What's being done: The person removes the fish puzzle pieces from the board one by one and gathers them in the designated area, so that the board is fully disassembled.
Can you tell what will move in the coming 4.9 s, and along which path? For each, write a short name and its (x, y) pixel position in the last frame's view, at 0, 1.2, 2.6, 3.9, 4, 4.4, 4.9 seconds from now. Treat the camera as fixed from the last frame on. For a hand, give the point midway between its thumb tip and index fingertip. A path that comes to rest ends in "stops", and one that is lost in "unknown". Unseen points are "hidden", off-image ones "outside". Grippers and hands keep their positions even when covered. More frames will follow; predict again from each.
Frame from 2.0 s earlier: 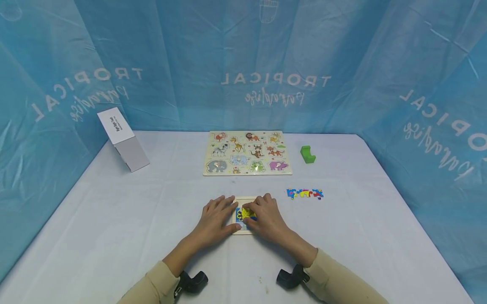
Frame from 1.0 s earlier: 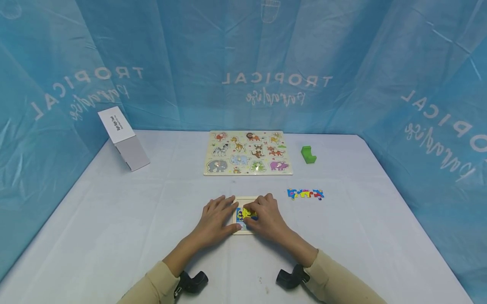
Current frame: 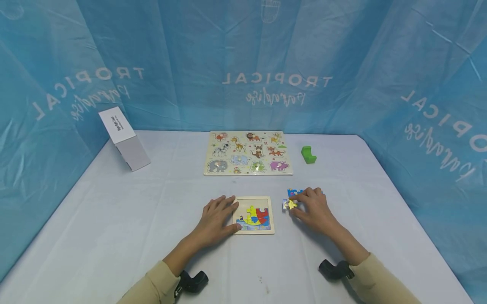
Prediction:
right hand: (285, 205) (292, 206) (252, 214) stops

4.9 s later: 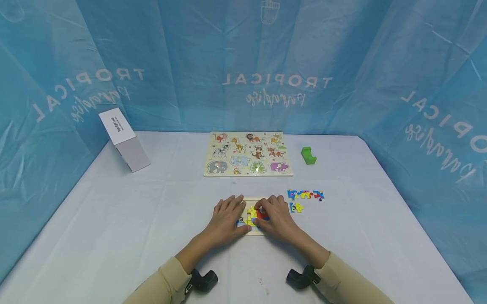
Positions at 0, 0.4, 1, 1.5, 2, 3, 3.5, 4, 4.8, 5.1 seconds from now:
yellow fish-body puzzle piece: (253, 215) (252, 215) (252, 215) (252, 215) (252, 215) (280, 210) (305, 205) stops
right hand: (249, 214) (250, 215) (250, 215) (249, 214) (250, 215) (278, 209) (304, 206) (307, 206) (304, 205) (285, 211)

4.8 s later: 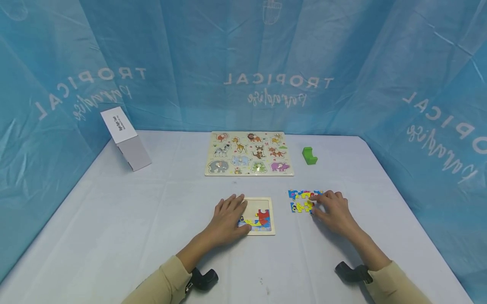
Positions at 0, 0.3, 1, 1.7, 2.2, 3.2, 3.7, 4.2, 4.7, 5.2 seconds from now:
red fish-tail puzzle piece: (264, 215) (264, 215) (264, 215) (264, 215) (263, 215) (270, 213) (304, 208) (324, 207) stops
left hand: (244, 213) (248, 213) (254, 212) unknown
right hand: (305, 205) (286, 211) (262, 214) (260, 215) (261, 215) (268, 212) (301, 209) (322, 207) stops

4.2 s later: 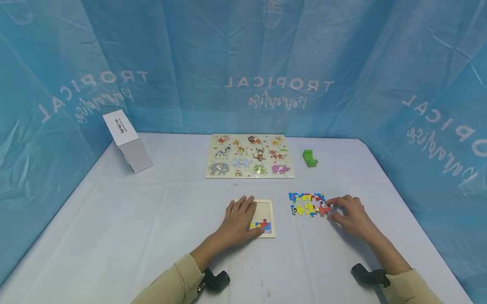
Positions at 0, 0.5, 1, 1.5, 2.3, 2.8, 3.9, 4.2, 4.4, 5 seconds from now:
right hand: (323, 209) (322, 209) (321, 209) (310, 207) (252, 217) (241, 227) stops

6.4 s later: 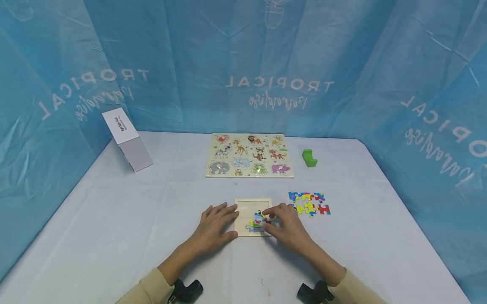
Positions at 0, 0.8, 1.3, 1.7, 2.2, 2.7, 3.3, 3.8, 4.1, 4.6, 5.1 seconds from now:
light blue corner puzzle piece: (260, 219) (287, 220) (297, 222) (301, 224) stops
right hand: (257, 220) (286, 220) (296, 222) (299, 224) (299, 225) (298, 224) (287, 221) (264, 224) (255, 225) stops

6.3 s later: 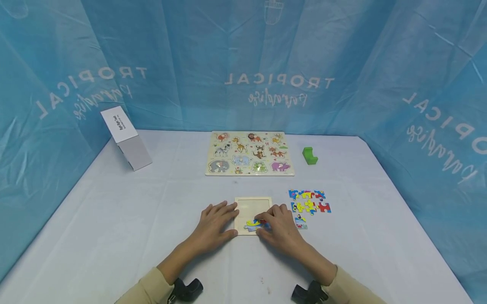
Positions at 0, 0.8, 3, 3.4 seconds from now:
blue and yellow fish-belly puzzle piece: (253, 225) (259, 223) (317, 223) (315, 222)
right hand: (251, 224) (257, 222) (314, 223) (310, 220)

